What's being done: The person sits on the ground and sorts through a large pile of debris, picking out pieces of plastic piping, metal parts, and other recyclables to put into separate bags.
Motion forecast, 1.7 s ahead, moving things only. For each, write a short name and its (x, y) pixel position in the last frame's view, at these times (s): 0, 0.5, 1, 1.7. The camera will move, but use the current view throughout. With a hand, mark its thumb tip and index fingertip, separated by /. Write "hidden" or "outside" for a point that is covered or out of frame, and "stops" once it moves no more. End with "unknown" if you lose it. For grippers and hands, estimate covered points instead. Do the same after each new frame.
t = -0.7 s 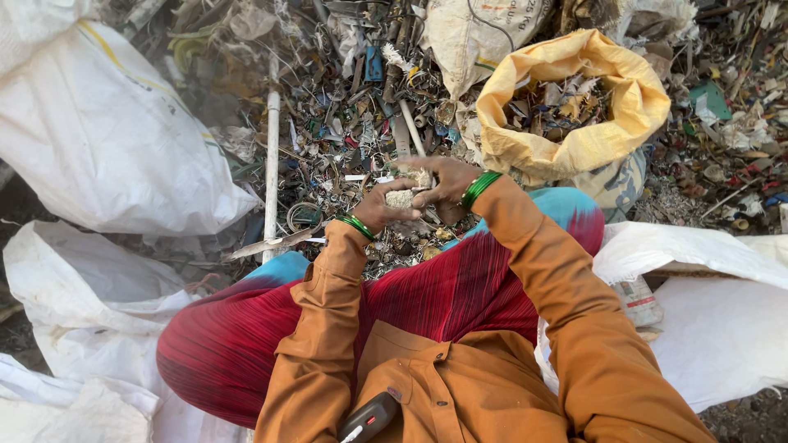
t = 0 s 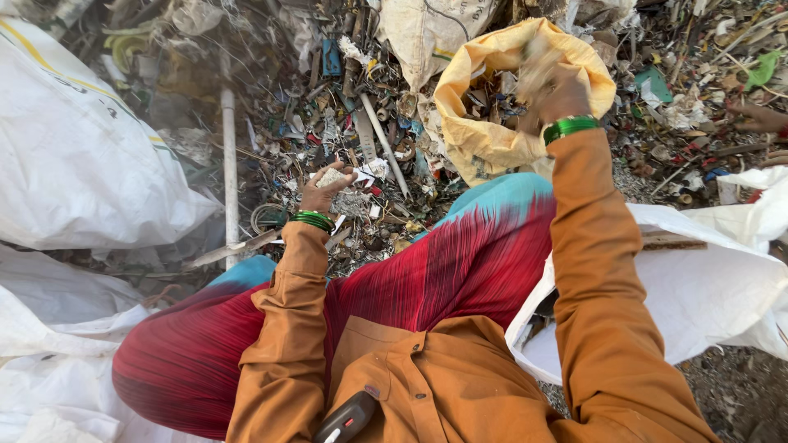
small off-white plastic piece: (331, 177) (339, 169) (342, 174) (458, 227)
left hand: (349, 181)/(342, 167) (328, 172)/(347, 145) (347, 177)/(347, 148) (385, 172)/(439, 153)
right hand: (539, 72)/(542, 57) (458, 100)/(469, 93) (423, 130)/(424, 122) (438, 242)/(441, 215)

